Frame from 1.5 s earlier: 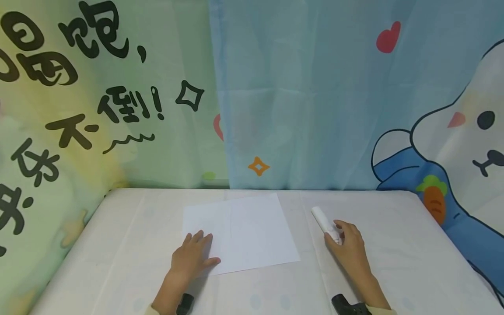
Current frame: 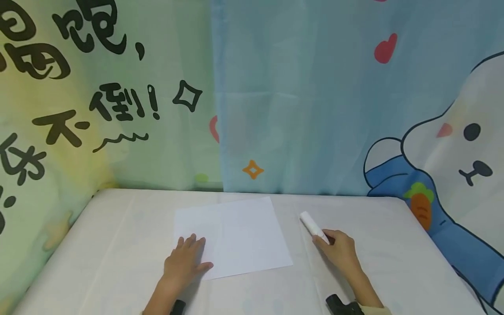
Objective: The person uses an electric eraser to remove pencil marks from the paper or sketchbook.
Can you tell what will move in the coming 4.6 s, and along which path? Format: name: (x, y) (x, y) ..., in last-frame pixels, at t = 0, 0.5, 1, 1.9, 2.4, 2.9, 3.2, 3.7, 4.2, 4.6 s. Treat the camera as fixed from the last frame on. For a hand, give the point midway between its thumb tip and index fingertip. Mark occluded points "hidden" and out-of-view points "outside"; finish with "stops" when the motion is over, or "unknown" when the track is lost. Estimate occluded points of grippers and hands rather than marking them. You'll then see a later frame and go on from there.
white electric eraser: (314, 228) (312, 214) (302, 215) (286, 220) (278, 222) (272, 220) (266, 220) (256, 217) (247, 214) (240, 213)
right hand: (330, 229) (322, 214) (313, 215) (297, 217) (287, 217) (277, 218) (270, 217) (262, 216) (254, 212) (247, 213)

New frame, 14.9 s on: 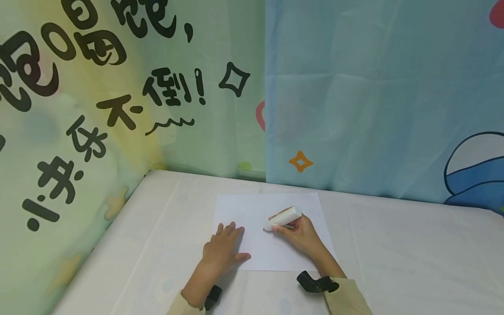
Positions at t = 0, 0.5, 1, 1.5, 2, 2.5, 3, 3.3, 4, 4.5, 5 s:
white electric eraser: (283, 219) (283, 218) (285, 216) (288, 209) (288, 192) (289, 192) (286, 193) stops
right hand: (289, 218) (290, 217) (293, 214) (297, 208) (296, 190) (296, 191) stops

